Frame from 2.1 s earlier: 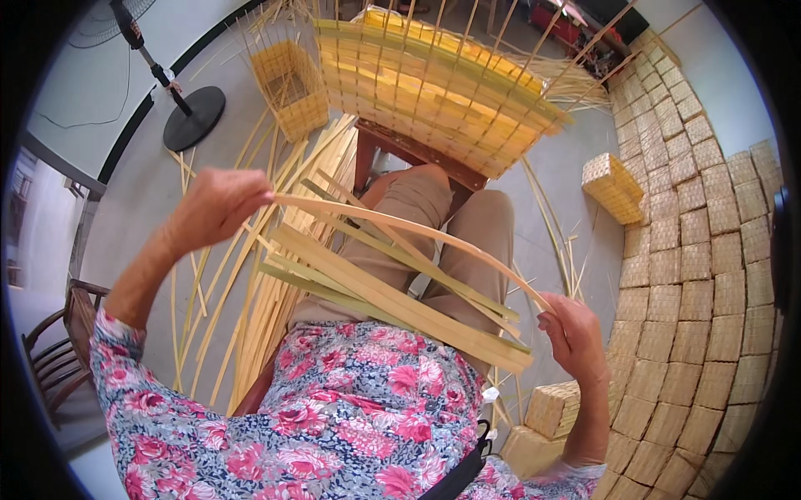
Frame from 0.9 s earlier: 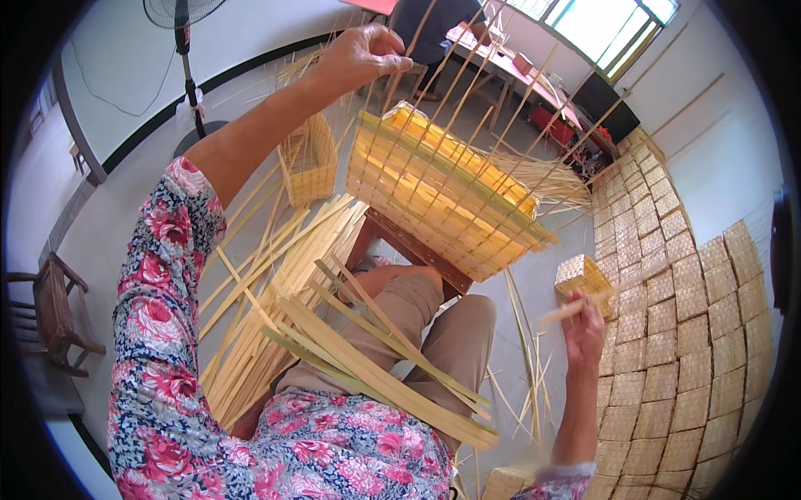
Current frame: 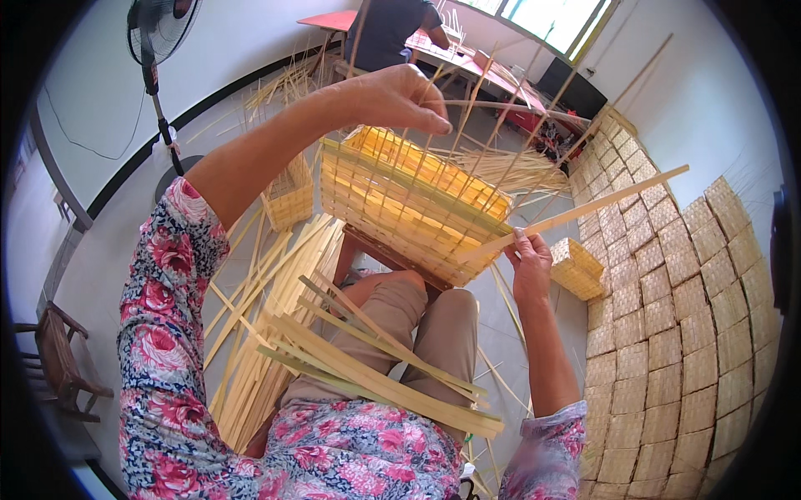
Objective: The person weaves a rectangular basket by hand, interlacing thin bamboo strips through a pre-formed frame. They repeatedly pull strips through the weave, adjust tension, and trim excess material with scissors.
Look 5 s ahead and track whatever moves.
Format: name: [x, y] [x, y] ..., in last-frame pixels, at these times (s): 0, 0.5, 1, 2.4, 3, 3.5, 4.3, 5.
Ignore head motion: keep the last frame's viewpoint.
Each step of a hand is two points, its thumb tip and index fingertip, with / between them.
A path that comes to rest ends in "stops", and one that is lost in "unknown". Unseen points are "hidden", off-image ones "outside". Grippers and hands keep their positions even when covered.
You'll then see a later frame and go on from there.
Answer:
long pale bamboo strip: [563, 217] [569, 214] [587, 193] [408, 128] [400, 143] [456, 173] [441, 157] [445, 159]
large unfinished woven bamboo basket: [413, 203] [410, 209] [411, 210] [386, 196] [385, 191] [426, 211] [411, 201] [411, 202]
left hand: [445, 138]/[446, 119] [496, 170]/[499, 163] [490, 195]/[515, 202] [465, 269]/[471, 261] [470, 260]/[478, 250] [485, 135]/[492, 88] [301, 93]/[304, 96] [354, 128]/[366, 113]
right hand: [520, 233]/[516, 235] [509, 230]/[506, 232] [529, 222]/[526, 214] [521, 216]/[522, 221] [525, 225]/[525, 226] [541, 232]/[553, 210] [523, 226]/[519, 223] [545, 222]/[537, 211]

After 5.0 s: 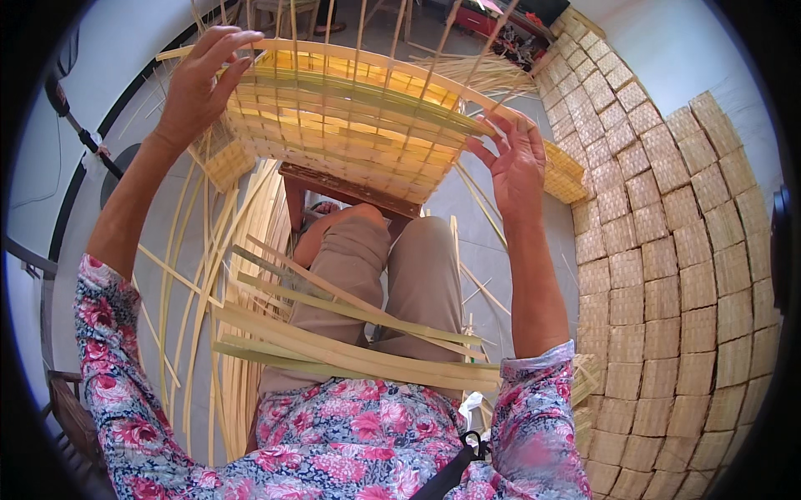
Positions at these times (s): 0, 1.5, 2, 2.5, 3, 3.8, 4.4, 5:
long pale bamboo strip: [369, 59] [426, 80] [400, 86] [381, 78] [441, 100] [329, 66] stops
large unfinished woven bamboo basket: [348, 122] [353, 131] [349, 131] [355, 127] [376, 140] [353, 111] [351, 109] [349, 105]
left hand: [245, 57]/[256, 34] [268, 38]/[270, 45] [267, 53]/[269, 59] [296, 97]/[315, 64] [359, 93]/[394, 64] [381, 131]/[413, 93] [444, 135]/[436, 130] [437, 139]/[433, 135]
right hand: [521, 121]/[507, 108] [511, 115]/[494, 101] [501, 121]/[485, 116] [496, 122]/[481, 118] [508, 126]/[487, 115] [480, 130]/[463, 129] [498, 139]/[464, 138] [479, 145]/[436, 127]

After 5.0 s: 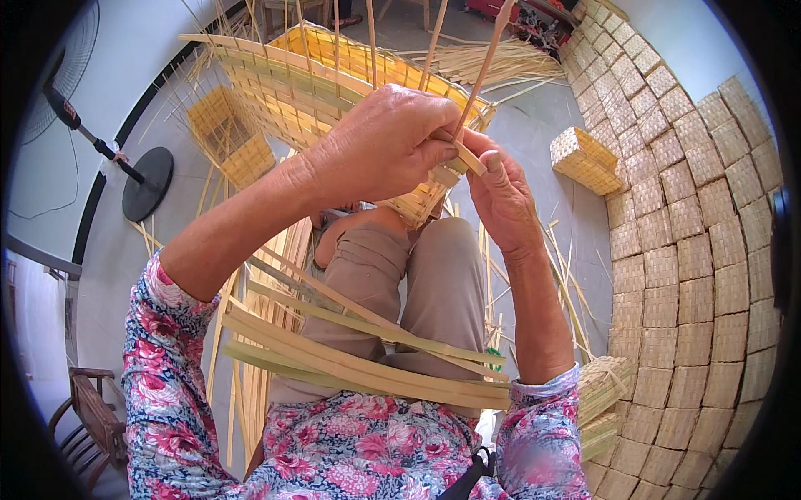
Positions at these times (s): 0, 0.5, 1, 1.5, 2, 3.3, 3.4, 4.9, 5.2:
long pale bamboo strip: [319, 70] [333, 76] [317, 97] [312, 100] [331, 79] [331, 85] [332, 85] [340, 93] [338, 92]
large unfinished woven bamboo basket: [344, 112] [347, 115] [346, 120] [343, 116] [336, 112] [337, 120] [338, 120] [334, 127] [333, 127]
left hand: [446, 144]/[441, 139] [449, 150]/[445, 147] [446, 154]/[439, 151] [434, 140]/[446, 139] [455, 162]/[471, 94] [439, 156]/[465, 101] [440, 155]/[466, 101] [437, 151]/[461, 130] [434, 149]/[464, 128]
right hand: [494, 149]/[446, 129] [494, 156]/[443, 129] [444, 168]/[430, 141] [440, 141]/[435, 135] [450, 133]/[443, 147] [449, 135]/[435, 153] [449, 135]/[436, 153] [458, 123]/[436, 141] [458, 125]/[436, 142]

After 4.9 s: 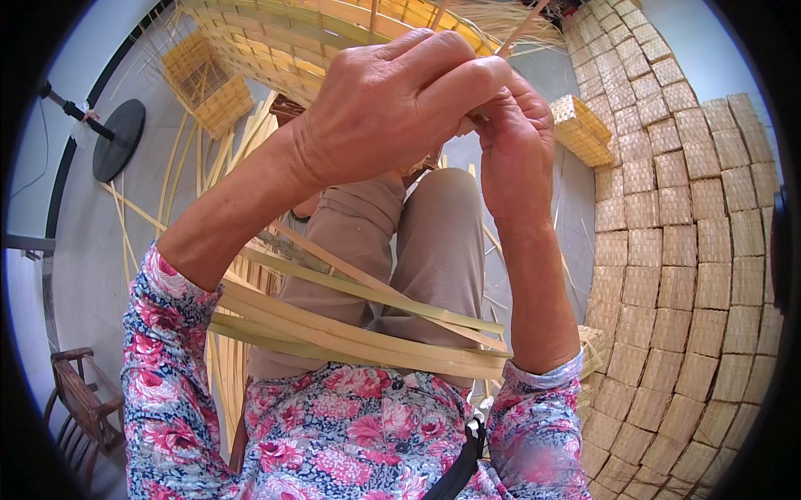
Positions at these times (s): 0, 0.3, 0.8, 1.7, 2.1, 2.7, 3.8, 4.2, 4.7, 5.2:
long pale bamboo strip: [344, 12] [343, 12] [344, 14] [361, 20] [363, 21] outside outside outside outside outside
large unfinished woven bamboo basket: [332, 52] [330, 52] [330, 55] [338, 57] [339, 56] [328, 37] [319, 40] [333, 42] [320, 44] [328, 50]
left hand: [457, 93]/[497, 72] [454, 90]/[501, 69] [456, 87]/[498, 64] [475, 113]/[518, 66] [478, 120]/[532, 64] [458, 116]/[491, 59] [457, 107]/[484, 40] [448, 47]/[487, 23] [464, 95]/[508, 56] [215, 103]/[218, 91]
right hand: [489, 64]/[459, 81] [488, 67]/[458, 82] [495, 69]/[457, 69] [495, 74]/[461, 70] [493, 71]/[461, 65] [493, 60]/[466, 73] [479, 68]/[457, 80] [454, 100]/[453, 99] [522, 82]/[518, 72] [521, 175]/[510, 175]

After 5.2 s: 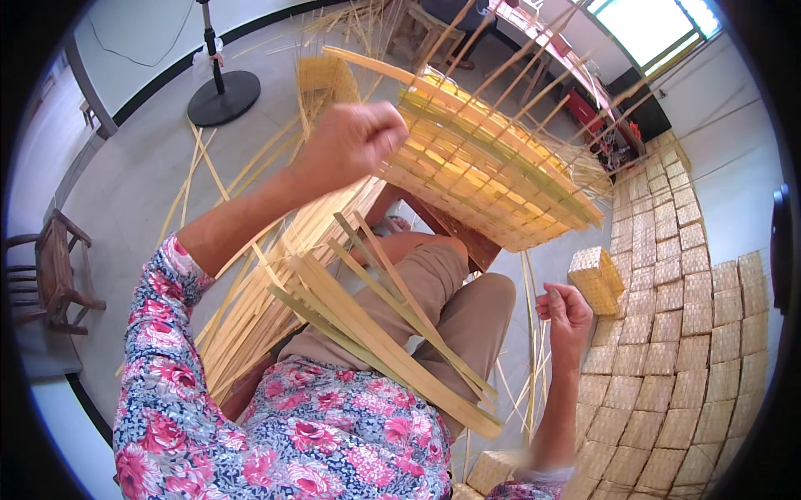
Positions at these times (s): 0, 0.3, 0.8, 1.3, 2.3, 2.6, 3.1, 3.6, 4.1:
long pale bamboo strip: [482, 120] [464, 111] [493, 158] [515, 172] [517, 169] [510, 181] [513, 193] [525, 178] [527, 181]
large unfinished woven bamboo basket: [482, 162] [464, 155] [464, 157] [476, 164] [500, 168] [497, 171] [493, 180] [465, 173] [461, 168]
left hand: [396, 147]/[399, 140] [388, 117]/[391, 111] [413, 178]/[416, 172] [377, 147]/[382, 114] [397, 144]/[381, 142] [402, 131]/[389, 129] [405, 131]/[388, 129] [430, 94]/[408, 110] [396, 93]/[381, 128]
right hand: [551, 287]/[543, 286] [469, 213]/[456, 197] [442, 157]/[440, 144] [437, 157]/[445, 166] [423, 141]/[431, 148] [424, 136]/[431, 145] [414, 130]/[419, 140] [436, 155]/[431, 160] [442, 150]/[438, 160]

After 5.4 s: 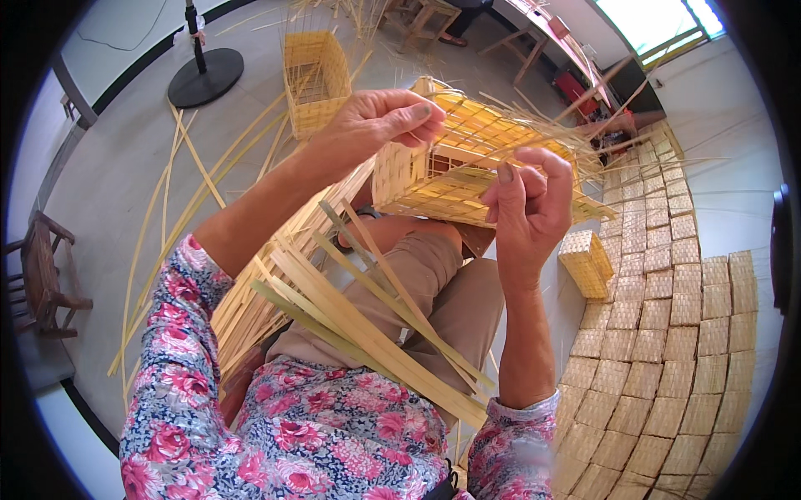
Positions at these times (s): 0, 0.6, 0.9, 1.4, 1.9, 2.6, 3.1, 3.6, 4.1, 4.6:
long pale bamboo strip: [551, 179] [547, 183] [554, 185] [559, 187] [556, 200] [555, 181] [551, 169] [554, 168] [560, 168] [544, 143]
large unfinished woven bamboo basket: [482, 162] [494, 168] [486, 172] [485, 176] [503, 184] [506, 178] [496, 175] [500, 176] [510, 178] [500, 162]
left hand: [425, 112]/[439, 120] [441, 124]/[468, 141] [456, 162]/[475, 154] [471, 169]/[485, 155] [479, 152]/[475, 148] [485, 157]/[475, 159] [494, 144]/[489, 149] [497, 146]/[484, 151] [490, 149]/[478, 157] [467, 114]/[462, 112]
right hand: [502, 170]/[513, 152] [475, 159]/[479, 156] [480, 162]/[478, 166] [480, 155]/[473, 151] [463, 186]/[515, 152] [453, 177]/[513, 158] [477, 178]/[501, 162] [481, 181]/[508, 162] [470, 165]/[510, 153] [485, 153]/[503, 133]

